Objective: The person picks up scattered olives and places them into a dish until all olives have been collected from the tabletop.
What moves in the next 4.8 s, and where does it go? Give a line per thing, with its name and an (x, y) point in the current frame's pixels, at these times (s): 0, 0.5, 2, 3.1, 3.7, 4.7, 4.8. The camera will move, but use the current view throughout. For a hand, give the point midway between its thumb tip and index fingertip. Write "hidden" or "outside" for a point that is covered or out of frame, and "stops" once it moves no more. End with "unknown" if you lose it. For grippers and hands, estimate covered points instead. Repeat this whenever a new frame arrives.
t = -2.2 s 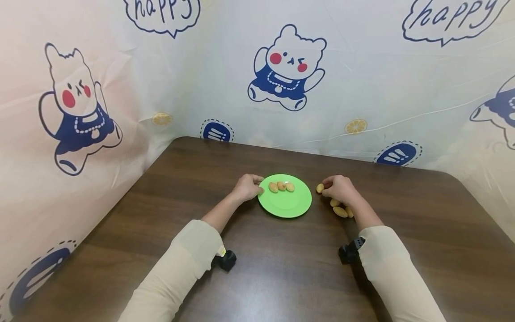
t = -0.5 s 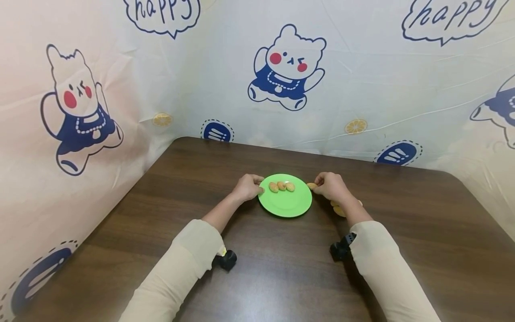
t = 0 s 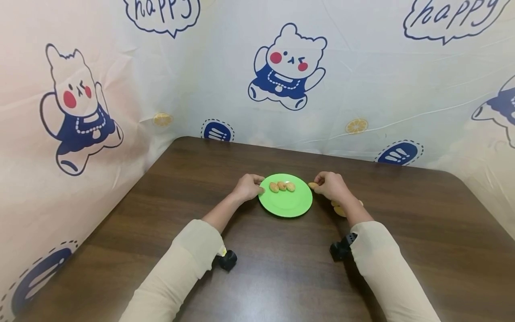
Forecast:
yellow olive: (313, 185) (313, 183) (296, 187) (280, 191) (276, 193) stops
right hand: (308, 187) (308, 184) (291, 188) (273, 192) (268, 193) (277, 191) (279, 191)

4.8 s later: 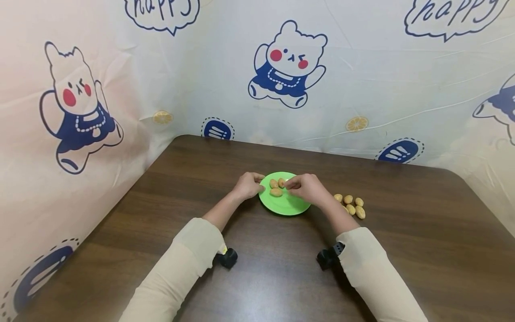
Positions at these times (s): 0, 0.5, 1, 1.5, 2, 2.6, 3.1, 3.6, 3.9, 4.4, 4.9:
yellow olive: (360, 212) (360, 212) (360, 212) (360, 212) (360, 212) (360, 212) (360, 213) (361, 212) (360, 208) (356, 204) (345, 201)
right hand: (279, 190) (295, 195) (312, 202) (335, 206) (353, 208) (353, 213) (354, 215) (355, 214) (355, 210) (350, 206) (340, 204)

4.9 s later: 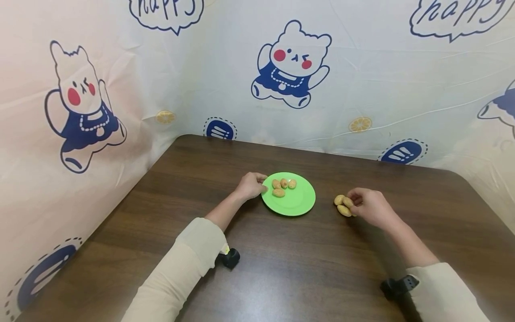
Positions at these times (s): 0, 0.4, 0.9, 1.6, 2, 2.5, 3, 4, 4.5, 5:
yellow olive: (348, 202) (337, 199) (320, 198) (298, 198) (288, 200) (283, 201) stops
right hand: (343, 204) (331, 201) (314, 200) (290, 200) (280, 202) (273, 202) (274, 202) (297, 204) (305, 202) (318, 199)

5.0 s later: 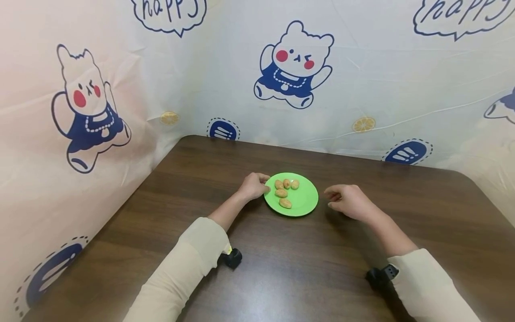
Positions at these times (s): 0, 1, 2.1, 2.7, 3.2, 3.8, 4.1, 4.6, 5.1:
yellow olive: hidden hidden (365, 204) (365, 203) (365, 203) (363, 198) (360, 197) (350, 193) (341, 192)
right hand: (320, 200) (351, 195) (357, 203) (358, 205) (358, 204) (355, 200) (353, 198) (343, 195) (334, 193)

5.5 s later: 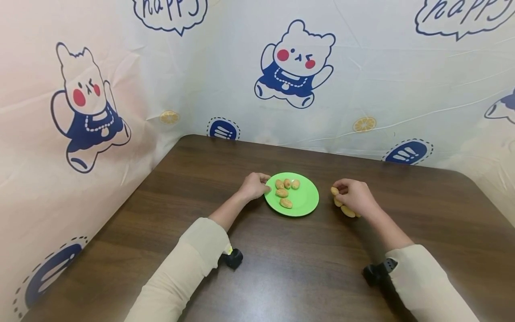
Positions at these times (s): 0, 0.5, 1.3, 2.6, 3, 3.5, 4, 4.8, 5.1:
yellow olive: (335, 191) (325, 191) (313, 190) (303, 191) stops
right hand: (328, 192) (318, 192) (305, 190) (296, 191) (297, 191) (300, 194) (307, 190) (329, 190) (338, 192)

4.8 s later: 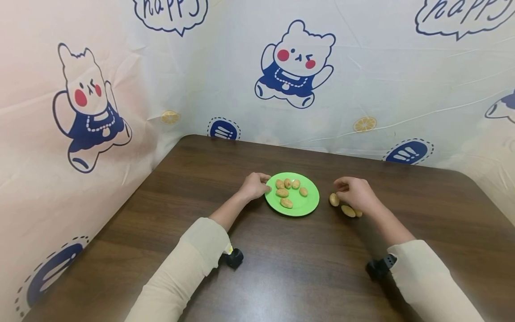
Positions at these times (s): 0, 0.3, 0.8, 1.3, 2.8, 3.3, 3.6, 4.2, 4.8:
yellow olive: (359, 213) (359, 213) (359, 213) (357, 210) (357, 204) (352, 202) (349, 201) (337, 198) (322, 196)
right hand: (329, 189) (339, 192) (350, 205) (350, 212) (351, 205) (345, 203) (342, 202) (331, 199) (314, 197)

